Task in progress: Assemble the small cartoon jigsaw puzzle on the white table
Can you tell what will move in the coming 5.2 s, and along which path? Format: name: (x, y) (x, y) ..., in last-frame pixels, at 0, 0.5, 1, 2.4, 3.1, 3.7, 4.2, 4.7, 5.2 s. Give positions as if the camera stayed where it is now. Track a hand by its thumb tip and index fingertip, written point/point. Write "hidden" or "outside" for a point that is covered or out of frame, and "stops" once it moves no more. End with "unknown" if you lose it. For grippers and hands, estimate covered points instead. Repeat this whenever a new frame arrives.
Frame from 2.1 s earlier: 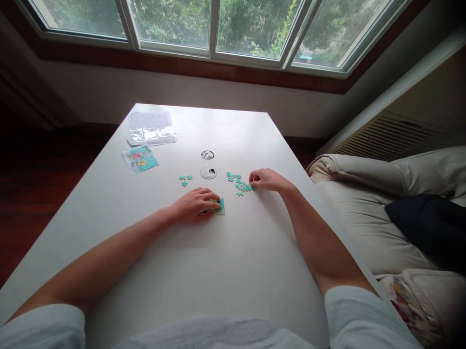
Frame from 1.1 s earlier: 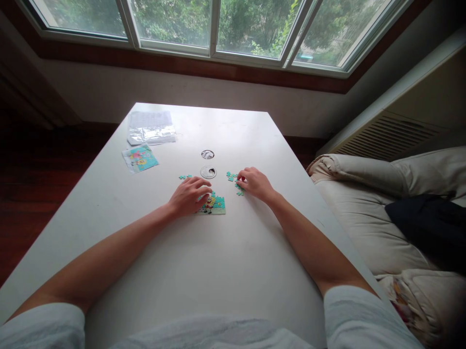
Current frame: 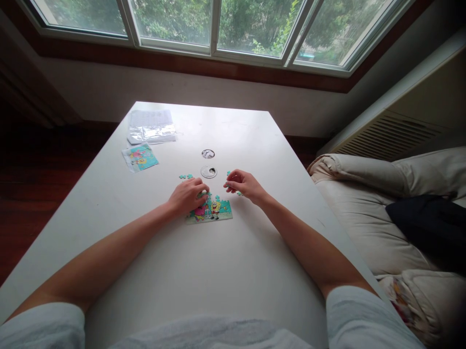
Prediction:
small teal puzzle piece: (227, 184) (225, 186) (219, 196) (217, 200) stops
right hand: (226, 183)/(229, 181) (225, 184)/(227, 183) (221, 196)/(219, 195) (222, 201)/(219, 202) (221, 201)/(220, 202) stops

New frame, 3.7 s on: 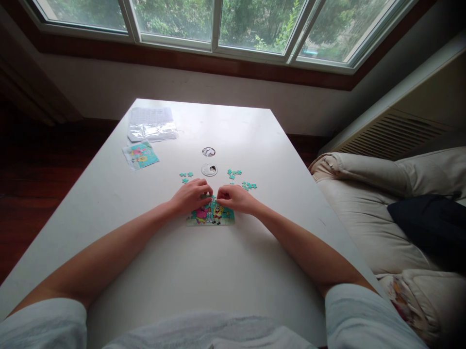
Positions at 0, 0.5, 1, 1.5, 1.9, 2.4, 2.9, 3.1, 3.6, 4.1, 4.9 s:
small teal puzzle piece: (185, 180) (185, 180) (185, 180) (185, 180) (185, 180) (195, 184) (204, 187) stops
small teal puzzle piece: (190, 174) (190, 174) (190, 174) (190, 174) (190, 174) (194, 180) (197, 186) stops
bunch of loose teal puzzle pieces: (242, 180) (242, 180) (242, 180) (242, 180) (242, 180) (242, 180) (242, 180) (242, 180) (234, 177) (230, 180) (232, 185)
left hand: (211, 198)/(211, 197) (211, 198)/(212, 197) (211, 199)/(211, 197) (214, 199)/(210, 196) (213, 198)/(210, 196) (194, 179)/(196, 175) (201, 187)/(204, 187) (202, 188)/(204, 188) (193, 181)/(198, 182) (196, 180)/(198, 182) (193, 180)/(201, 173)
right hand: (220, 201)/(222, 202) (220, 201)/(218, 202) (219, 204)/(218, 202) (218, 200)/(221, 201) (219, 198)/(220, 198) (219, 197)/(220, 198) (219, 194)/(219, 195) (219, 193)/(219, 194) (228, 181)/(228, 184) (232, 180)/(224, 178) (243, 164)/(237, 167)

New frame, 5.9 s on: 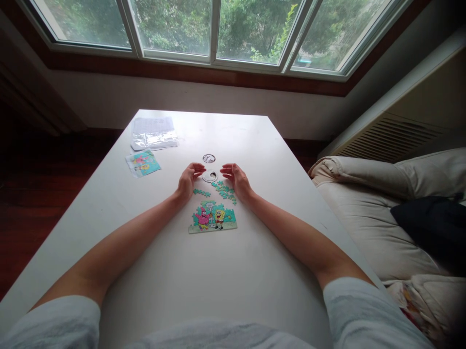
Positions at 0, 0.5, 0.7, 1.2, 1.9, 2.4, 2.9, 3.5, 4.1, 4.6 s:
bunch of loose teal puzzle pieces: (226, 191) (223, 190) (223, 190) (219, 186) stops
left hand: (195, 172)/(203, 168) (194, 171)/(202, 168) (195, 171)/(203, 169) (195, 171)/(203, 169) (197, 176)/(201, 174) (204, 193)/(206, 189) (207, 192)/(207, 188) (204, 186)/(206, 187) stops
right hand: (234, 164)/(223, 168) (229, 201)/(224, 184) (228, 204)/(223, 185) (221, 194)/(218, 176) (228, 184)/(225, 175) (225, 188)/(222, 187) (224, 188)/(219, 186) (223, 189)/(221, 188) (228, 189)/(223, 188) (227, 187)/(223, 187)

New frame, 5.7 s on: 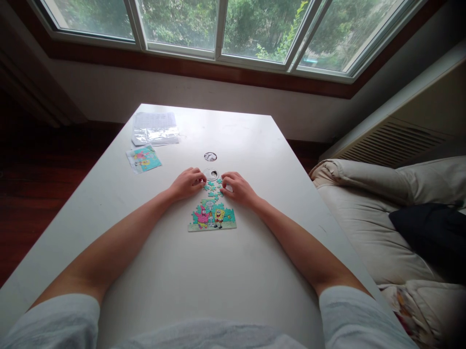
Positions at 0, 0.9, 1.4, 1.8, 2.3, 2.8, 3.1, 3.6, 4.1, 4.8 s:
small teal puzzle piece: (222, 189) (225, 190) (217, 201) (217, 202) stops
left hand: (204, 184)/(206, 185) (211, 195)/(204, 191) (213, 204)/(206, 196) (212, 203)/(205, 196) (212, 203)/(205, 197) (212, 203)/(206, 198) (212, 194)/(206, 194) (200, 189)/(204, 188) (198, 186)/(200, 184) (204, 186)/(205, 180)
right hand: (223, 189)/(223, 189) (226, 190)/(226, 190) (221, 203)/(219, 203) (221, 203)/(220, 203) (218, 204)/(219, 204) (220, 203)/(220, 205) (219, 198)/(220, 200) (228, 190)/(223, 189) (239, 184)/(233, 184) (233, 184)/(231, 180)

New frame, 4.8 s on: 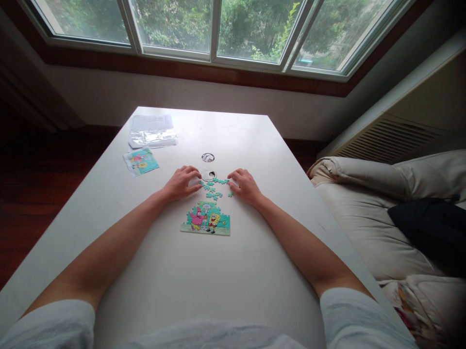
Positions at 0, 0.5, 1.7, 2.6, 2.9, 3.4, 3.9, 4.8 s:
small teal puzzle piece: (230, 195) (230, 195) (219, 193) (214, 197) (214, 199) stops
left hand: (201, 186)/(202, 181) (206, 200)/(212, 185) stops
right hand: (230, 183)/(228, 180) (227, 181)/(227, 176) (218, 194)/(217, 194) (218, 198)/(215, 199) (217, 198)/(215, 200) (216, 199)/(214, 200) stops

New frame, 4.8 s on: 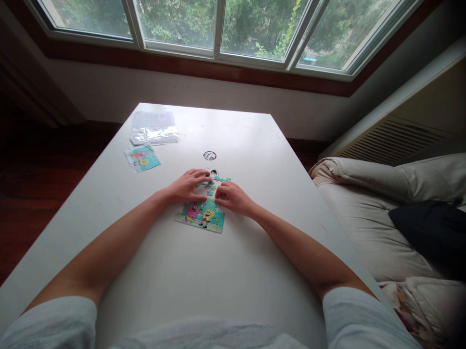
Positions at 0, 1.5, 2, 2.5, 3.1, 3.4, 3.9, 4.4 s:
left hand: (207, 199)/(214, 182) (204, 197)/(208, 197) (196, 209)/(205, 202) (198, 211)/(208, 203) (197, 212)/(207, 205) (198, 211)/(208, 204) stops
right hand: (217, 200)/(218, 200) (219, 197)/(215, 196) (215, 198)/(214, 199) (215, 198)/(215, 199) (222, 195)/(220, 196) (214, 192)/(211, 188) stops

